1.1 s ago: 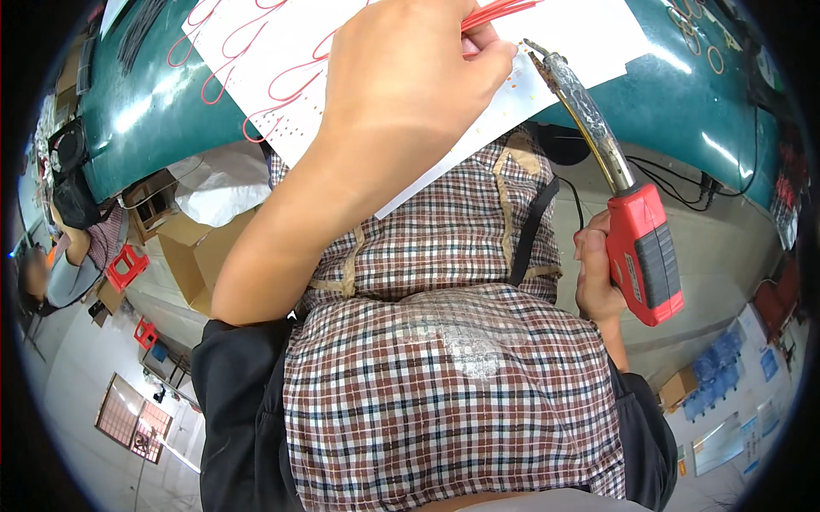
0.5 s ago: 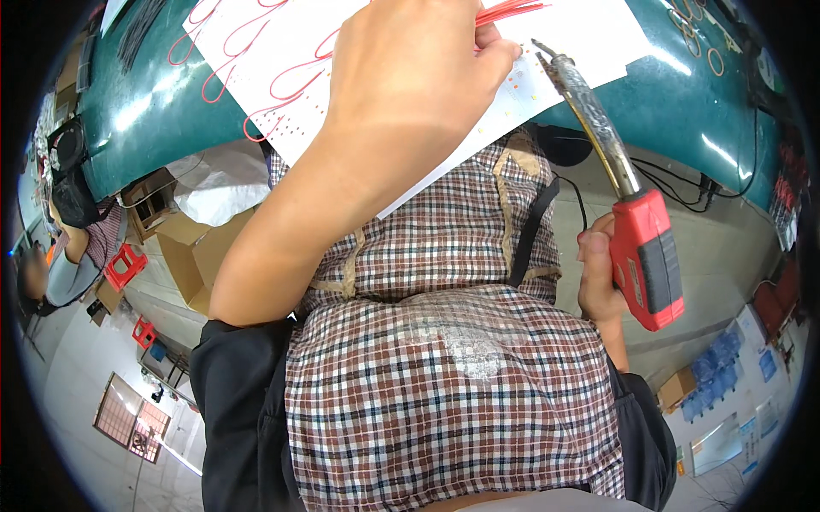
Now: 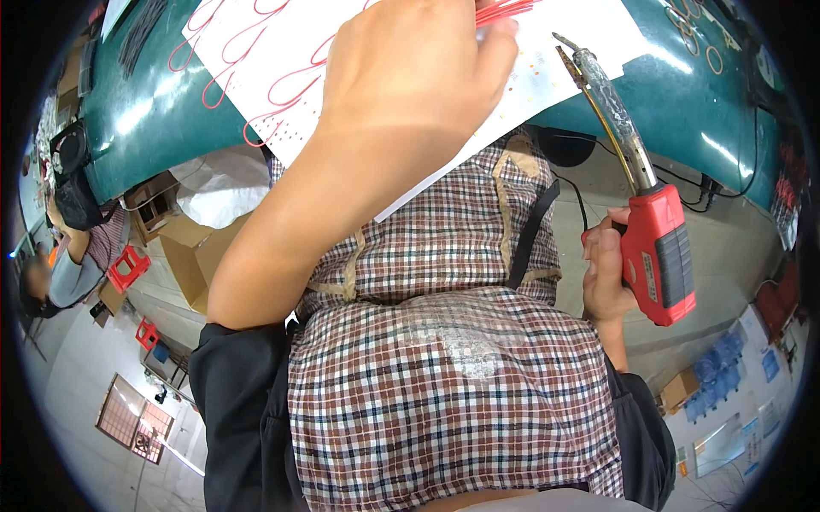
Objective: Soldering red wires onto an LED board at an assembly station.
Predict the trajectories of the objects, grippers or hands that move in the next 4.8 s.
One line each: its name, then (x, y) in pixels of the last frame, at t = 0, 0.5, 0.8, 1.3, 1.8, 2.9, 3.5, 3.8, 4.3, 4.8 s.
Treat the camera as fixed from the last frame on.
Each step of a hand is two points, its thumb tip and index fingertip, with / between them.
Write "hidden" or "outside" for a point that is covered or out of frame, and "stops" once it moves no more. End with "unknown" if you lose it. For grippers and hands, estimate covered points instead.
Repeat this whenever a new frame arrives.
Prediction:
red soldering gun: (651, 221) (649, 213) (648, 211) (659, 220) (681, 221) (651, 203) (687, 219) (683, 206) (676, 201) (665, 193)
bundle of red wires: (500, 10) (510, 10) (524, 11) (530, 10) outside outside outside outside outside outside
left hand: (498, 22)/(457, 34) (502, 33)/(463, 39) (515, 30)/(475, 36) (515, 26)/(476, 37) (492, 6)/(451, 10) (544, 9)/(502, 20) (540, 8)/(502, 24) (569, 1)/(524, 2) outside (560, 10)/(522, 8)
right hand: (599, 229)/(608, 208) (598, 222)/(607, 199) (598, 219)/(602, 212) (602, 223)/(603, 224) (629, 218)/(631, 216) (602, 214)/(607, 210) (634, 215)/(633, 213) (633, 209)/(635, 192) (626, 207)/(639, 176) (618, 204)/(624, 198)

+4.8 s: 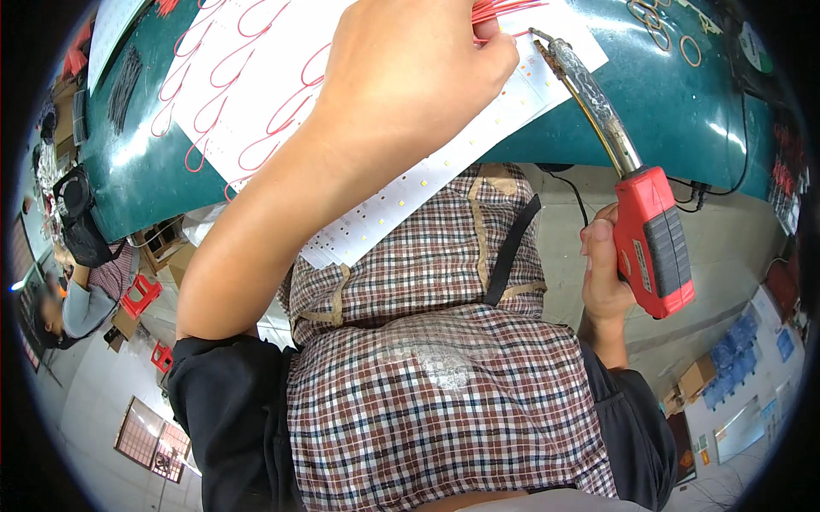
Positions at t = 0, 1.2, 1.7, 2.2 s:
red soldering gun: (643, 206) (679, 216) (655, 201) (665, 210)
bundle of red wires: (495, 9) hidden outside outside
left hand: (501, 35)/(461, 41) outside/(525, 6) (535, 9)/(504, 25) (529, 12)/(501, 25)
right hand: (593, 221)/(600, 214) (623, 219)/(626, 206) (607, 212)/(613, 200) (613, 215)/(612, 214)

